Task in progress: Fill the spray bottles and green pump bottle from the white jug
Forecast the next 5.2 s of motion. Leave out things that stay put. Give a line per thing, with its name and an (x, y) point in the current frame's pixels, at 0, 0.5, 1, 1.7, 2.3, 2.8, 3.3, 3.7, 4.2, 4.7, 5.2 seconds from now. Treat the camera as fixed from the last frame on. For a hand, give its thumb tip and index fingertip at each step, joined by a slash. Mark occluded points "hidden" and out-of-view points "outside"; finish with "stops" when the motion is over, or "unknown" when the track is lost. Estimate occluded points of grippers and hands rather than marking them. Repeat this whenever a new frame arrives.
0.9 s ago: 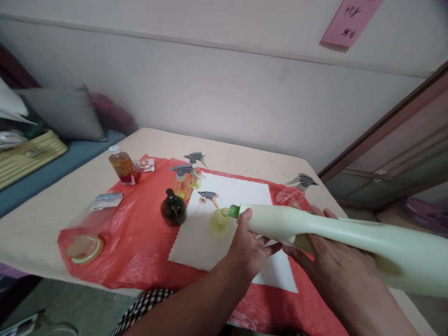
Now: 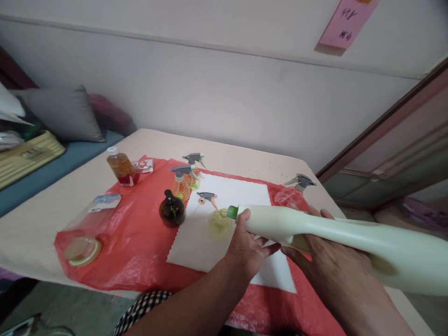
white detergent jug: (328, 239) (321, 235) (289, 206) (250, 178) stops
clear yellow spray bottle: (218, 223) (218, 223) (218, 223) (219, 221) (235, 231) (225, 223) (225, 224) (241, 223) (239, 227) (242, 222) (238, 219)
grey and peach trigger spray head: (206, 197) (206, 197) (206, 197) (206, 197) (206, 197) (220, 198) (245, 200) (416, 202) (409, 210) (270, 198) (264, 198)
left hand: (247, 210)/(260, 212) (248, 209)/(256, 211) (280, 246)/(272, 235) (220, 225)/(219, 201) (236, 251)/(235, 221) (225, 243)/(215, 199) (234, 240)/(220, 200) (238, 239)/(237, 207) (235, 241)/(236, 210) (238, 234)/(237, 203) (234, 229)/(235, 202)
right hand: (289, 241)/(293, 214) (291, 246)/(298, 220) (283, 204)/(293, 191) (251, 194)/(257, 186) unknown

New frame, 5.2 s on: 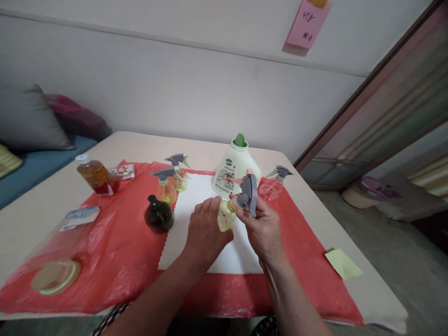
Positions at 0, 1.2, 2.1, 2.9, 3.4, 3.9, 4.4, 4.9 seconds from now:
clear yellow spray bottle: (226, 216) (231, 219) (232, 217) (233, 219) (243, 220) (238, 219) (232, 214) (233, 216)
grey and peach trigger spray head: (247, 193) (246, 193) (270, 189) (286, 186) (295, 191) (286, 187) (292, 190) (288, 186)
left hand: (222, 227)/(221, 200) (229, 233)/(226, 204) (228, 212)/(223, 208) (244, 222)/(228, 205) (264, 254)/(240, 209) (258, 238)/(229, 204) (256, 235)/(233, 200) (256, 232)/(232, 200)
right hand: (236, 211)/(238, 198) (235, 206)/(234, 197) (261, 196)/(259, 190) (280, 196)/(272, 187) (293, 194)/(285, 192) (284, 194)/(276, 190) (291, 193)/(282, 191) (288, 194)/(276, 187)

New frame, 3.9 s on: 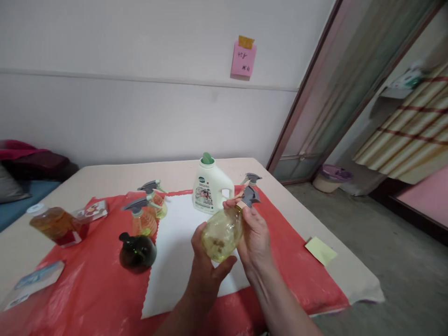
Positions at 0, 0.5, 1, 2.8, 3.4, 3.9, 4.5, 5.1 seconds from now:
clear yellow spray bottle: (221, 234) (218, 230) (217, 233) (264, 199) stops
grey and peach trigger spray head: (249, 196) (254, 198) (249, 195) (273, 182) stops
dark green pump bottle: (138, 253) (138, 253) (138, 253) (138, 253) (191, 240) (220, 241) (224, 246) (223, 256)
black pump head with tube: (125, 238) (125, 238) (125, 238) (125, 238) (200, 217) (234, 208) (237, 207) (228, 215)
left hand: (232, 252)/(204, 224) (232, 249)/(207, 218) (228, 247)/(204, 220) (233, 273)/(233, 275) (223, 267)/(227, 251) (229, 252)/(212, 218) (209, 227)/(217, 229) (230, 260)/(215, 227)
right hand: (244, 205)/(239, 201) (251, 202)/(245, 201) (247, 204)/(238, 199) (150, 256)/(155, 240) (191, 224)/(196, 219) (228, 217)/(223, 213) (236, 209)/(228, 212) (227, 224)/(219, 221)

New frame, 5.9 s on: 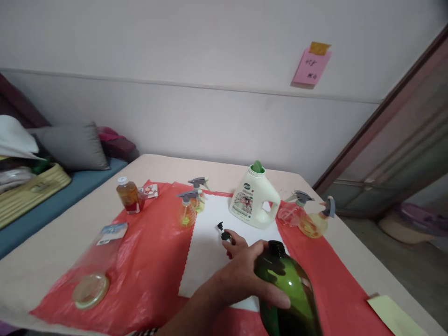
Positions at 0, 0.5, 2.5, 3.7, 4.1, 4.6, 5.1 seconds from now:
white detergent jug: (253, 198) (253, 198) (329, 253) stops
dark green pump bottle: (278, 298) (279, 288) (229, 238) stops
black pump head with tube: (225, 234) (206, 218) stops
right hand: (224, 237)/(223, 229) (259, 216)/(262, 209) unknown

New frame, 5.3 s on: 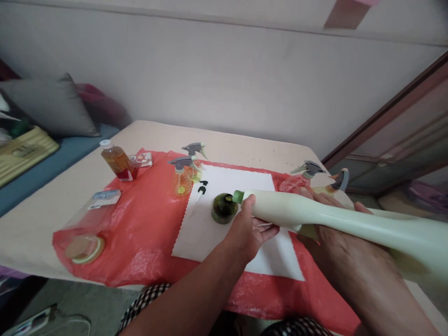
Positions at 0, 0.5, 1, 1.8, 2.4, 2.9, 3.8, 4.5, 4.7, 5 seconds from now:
white detergent jug: (334, 224) (334, 224) (333, 223) (333, 223) (333, 223) (332, 223) (329, 222) (330, 224) (334, 225) (323, 218)

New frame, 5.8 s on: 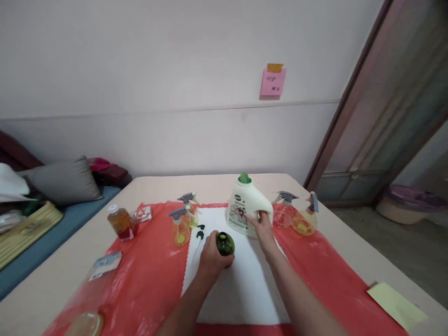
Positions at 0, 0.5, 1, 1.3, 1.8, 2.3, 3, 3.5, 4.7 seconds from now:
dark green pump bottle: (225, 247) (226, 244) (227, 239) (232, 242) (240, 250) (237, 249) (238, 250) (238, 251) (243, 252)
black pump head with tube: (200, 233) (214, 225) (231, 214) (290, 204) (281, 211) (246, 231) (242, 231) (244, 231) (248, 232)

